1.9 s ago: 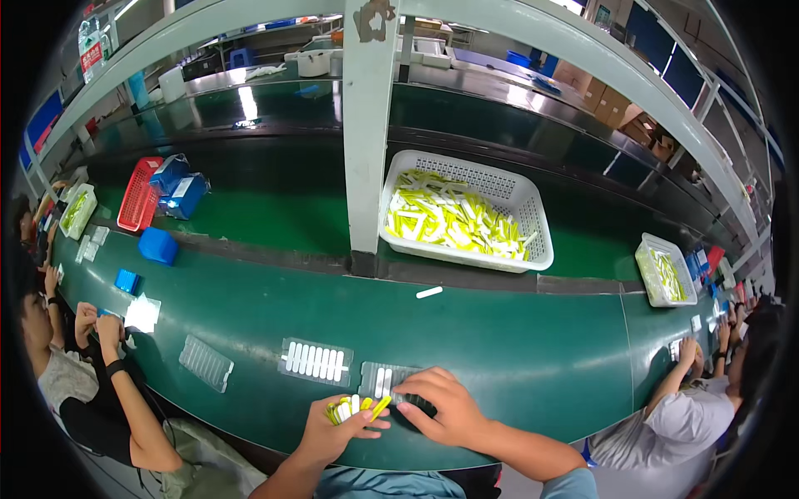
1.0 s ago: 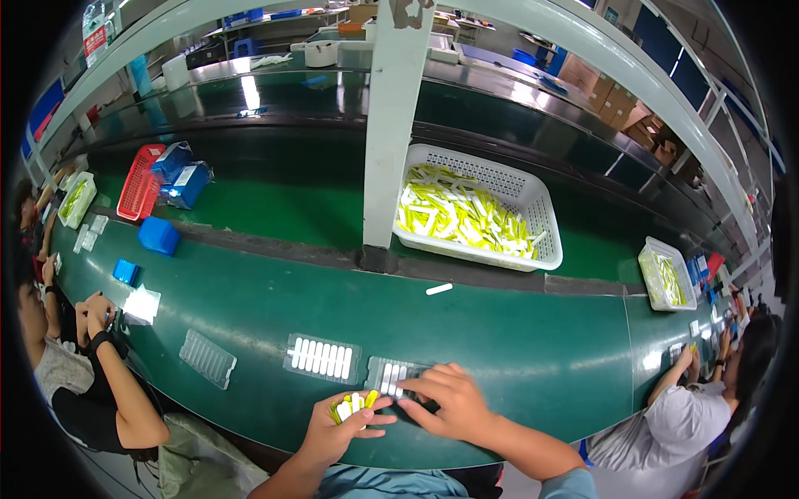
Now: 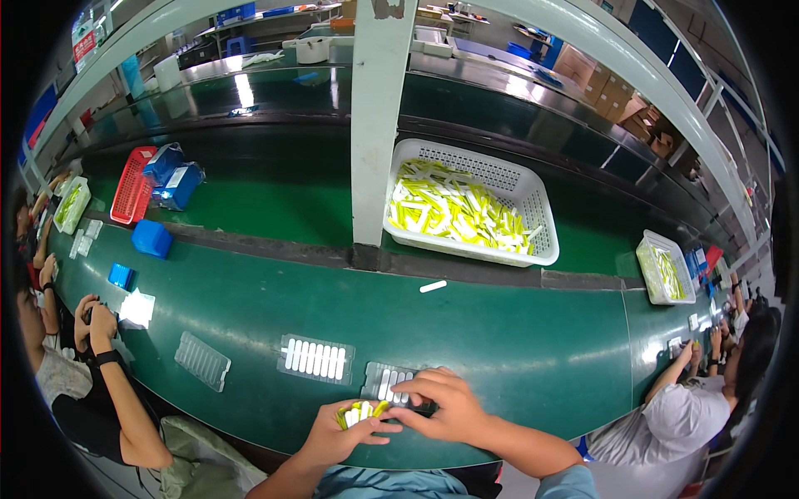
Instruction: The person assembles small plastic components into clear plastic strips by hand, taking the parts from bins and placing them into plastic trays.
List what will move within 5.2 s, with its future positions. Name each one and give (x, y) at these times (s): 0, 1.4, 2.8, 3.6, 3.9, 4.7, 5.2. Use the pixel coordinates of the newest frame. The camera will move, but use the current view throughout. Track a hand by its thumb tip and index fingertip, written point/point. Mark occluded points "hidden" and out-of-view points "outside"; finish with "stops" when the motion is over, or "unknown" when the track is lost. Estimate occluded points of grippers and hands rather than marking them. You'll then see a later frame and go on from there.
bunch of yellow-and-white plastic pieces: (360, 413) (351, 417) (380, 431) (388, 434) (373, 428) (363, 428) (344, 423)
yellow-and-white plastic piece: hidden hidden hidden (410, 434) (428, 390) (431, 399) (424, 398)
left hand: (377, 418)/(384, 404) (366, 422)/(378, 412) (397, 440)/(410, 426) (405, 439)/(416, 430) (390, 433)/(399, 425) (387, 436)/(393, 431) (361, 434)/(369, 422)
right hand: (400, 407)/(400, 396) (406, 429)/(395, 427) (407, 429)/(403, 420) (418, 425)/(416, 422) (426, 412)/(426, 394) (445, 398)/(444, 395) (429, 397)/(424, 367)

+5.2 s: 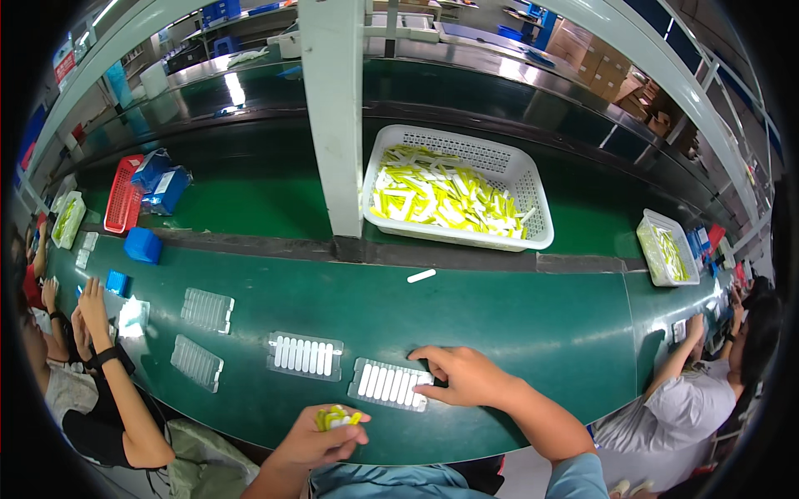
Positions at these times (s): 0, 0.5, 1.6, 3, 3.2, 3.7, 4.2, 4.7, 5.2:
bunch of yellow-and-white plastic pieces: (336, 419) (181, 359) (427, 449) (299, 415) (313, 416) (317, 418) (319, 419) (311, 419) (380, 385)
clear slotted plastic tray: (391, 384) (380, 390) (380, 390) (380, 390) (367, 381) (370, 379) (367, 362) (354, 356) (354, 356)
clear slotted plastic tray: (305, 356) (305, 356) (305, 356) (305, 356) (299, 352) (298, 354) (289, 353) (274, 351) (274, 351)
clear slotted plastic tray: (197, 363) (201, 367) (424, 441) (445, 375) (431, 357) stops
clear slotted plastic tray: (207, 311) (207, 311) (504, 367) (514, 376) (514, 376) (514, 376) (514, 376) (512, 374) (502, 356)
yellow-and-white plastic piece: (381, 384) hidden (368, 374) (368, 374) (365, 372) (371, 375) (363, 360) (340, 359) (340, 359)
yellow-and-white plastic piece: (388, 385) hidden (375, 374) (375, 374) (373, 373) (379, 376) (372, 360) (348, 359) (348, 359)
yellow-and-white plastic piece: (419, 390) hidden (405, 380) stops
left hand: (352, 430)/(361, 417) (191, 351)/(188, 342) (436, 446)/(439, 435) (319, 408)/(318, 398) (326, 407)/(326, 398) (331, 411)/(332, 401) (335, 412)/(336, 404) (334, 423)/(338, 410) (395, 392)/(404, 376)
right hand: (421, 390)/(415, 360) (306, 371)/(300, 352) (507, 392)/(515, 345) (433, 416)/(426, 386) (389, 405)/(379, 377) (403, 404)/(399, 364) (399, 383)/(396, 343) (479, 391)/(488, 343) (461, 382)/(459, 346)

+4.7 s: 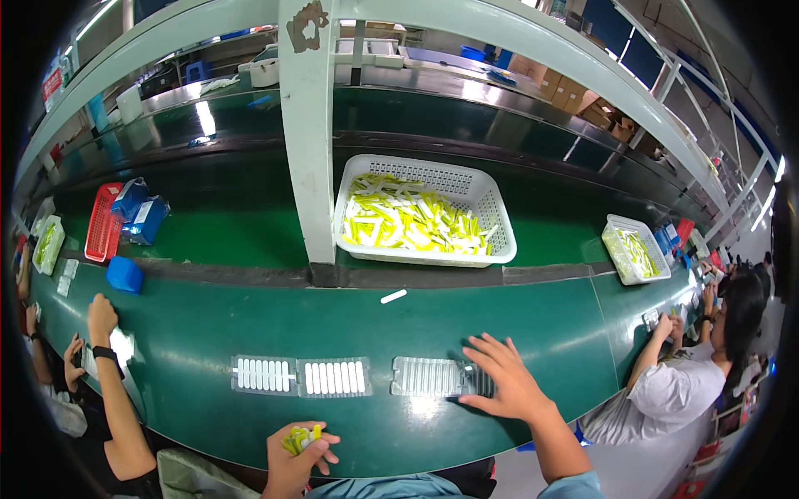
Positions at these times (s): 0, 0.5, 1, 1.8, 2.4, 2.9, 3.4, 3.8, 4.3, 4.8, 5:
bunch of yellow-and-white plastic pieces: (301, 438) (364, 400) (328, 368) (359, 390) (360, 390) (363, 394) (358, 390) (359, 393) (355, 391) stops
clear slotted plastic tray: (489, 379) (478, 364) stops
yellow-and-white plastic piece: hidden hidden hidden hidden hidden hidden (386, 389) (382, 393) (393, 367) stops
left hand: (324, 439)/(326, 428) (379, 405)/(386, 390) (347, 375)/(358, 364) (374, 402)/(387, 379) (375, 405)/(386, 385) (380, 411)/(391, 393) (375, 404)/(382, 394) (377, 405)/(380, 395) (374, 402)/(381, 394) (368, 396)/(372, 384) (370, 400)/(375, 387)
right hand: (460, 399)/(464, 353) (441, 391)/(436, 357) (412, 361)/(414, 354) (388, 393)/(383, 381) (385, 397)/(384, 387) (393, 405)/(390, 398) (399, 397)/(391, 380) (391, 397)/(382, 384) (406, 375)/(399, 365) (399, 364)/(399, 339) (394, 384)/(394, 363)

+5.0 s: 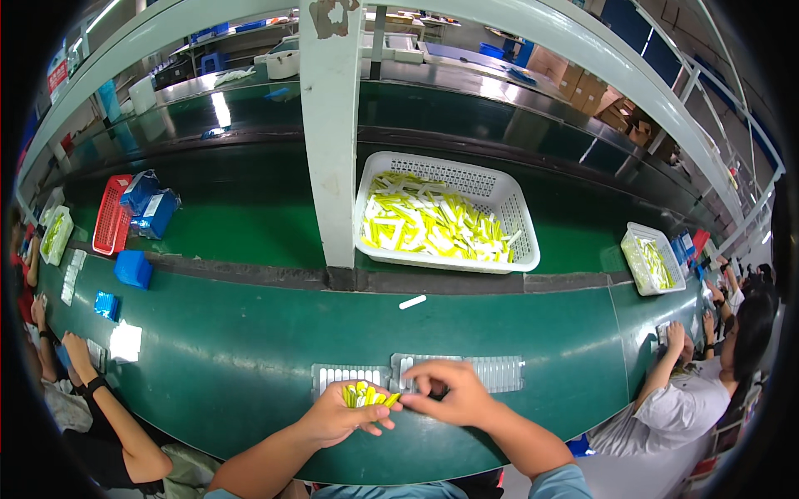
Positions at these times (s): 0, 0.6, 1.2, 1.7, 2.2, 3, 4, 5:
bunch of yellow-and-white plastic pieces: (367, 395) (367, 401) (374, 407) stops
left hand: (383, 409)/(388, 395) (383, 413)/(389, 402) (387, 420)/(393, 410) (387, 422)/(391, 413) stops
right hand: (408, 394)/(409, 372) (420, 372)/(419, 355) (413, 411)/(409, 401) (426, 380)/(420, 361) (411, 413)/(412, 395) (419, 397)/(418, 378) (434, 395)/(444, 386) (451, 376)/(449, 367)

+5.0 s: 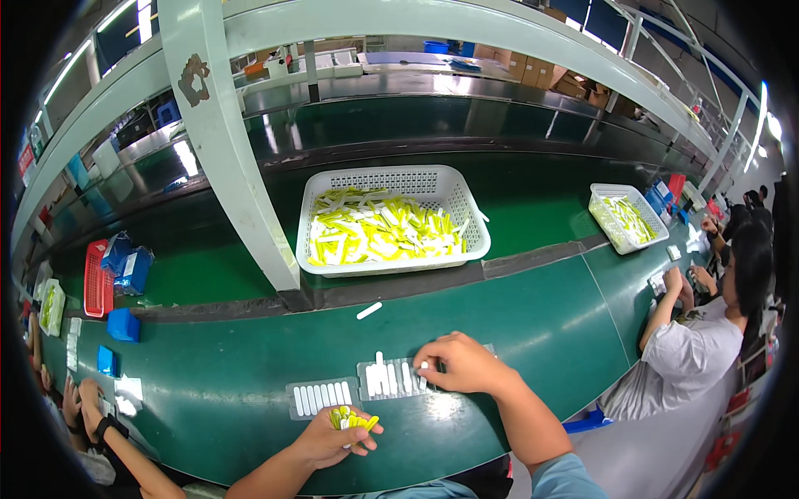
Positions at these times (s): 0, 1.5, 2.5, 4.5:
bunch of yellow-and-white plastic pieces: (352, 419) (389, 411) (375, 423) (352, 441)
clear slotted plastic tray: (395, 378) (396, 375) (394, 378) (317, 392)
clear slotted plastic tray: (468, 366) (468, 366) (461, 369) (388, 385)
left hand: (362, 430)/(366, 421) (389, 418)/(398, 385) (376, 430)/(378, 396) (367, 444)/(376, 431)
right hand: (421, 376)/(418, 367) (421, 375)/(410, 351) (454, 377)/(445, 343) (393, 417)/(388, 416)

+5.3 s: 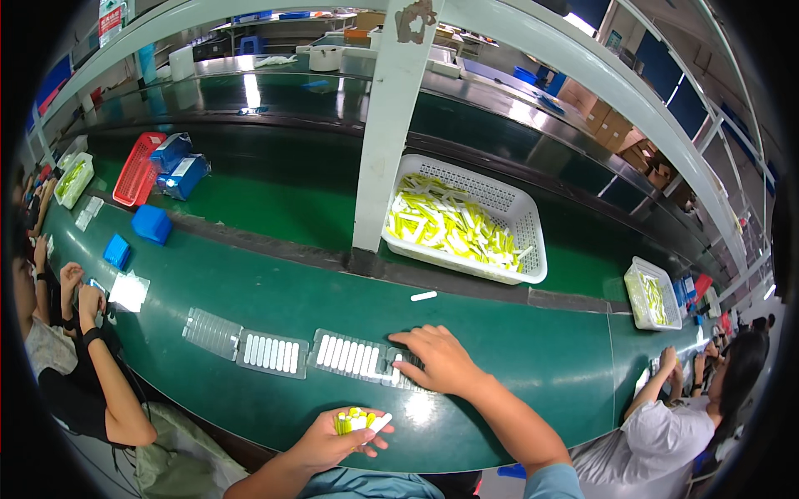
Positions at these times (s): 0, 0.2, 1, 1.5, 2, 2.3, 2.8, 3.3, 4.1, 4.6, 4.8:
yellow-and-white plastic piece: hidden hidden (386, 436) (388, 421) (416, 389) (408, 369) stops
yellow-and-white plastic piece: hidden hidden hidden hidden (379, 416) (383, 415) (390, 410) (411, 369) stops
yellow-and-white plastic piece: hidden hidden hidden hidden hidden hidden hidden (382, 413) (419, 369) stops
right hand: (398, 363)/(395, 340) (403, 374)/(402, 355) (401, 433)/(404, 421) (398, 417)/(392, 410) (428, 377)/(423, 376) (409, 370)/(409, 356) (399, 409)/(399, 400) (410, 398)/(416, 381) (417, 401)/(418, 382) (393, 422)/(395, 416) (391, 424)/(391, 416)

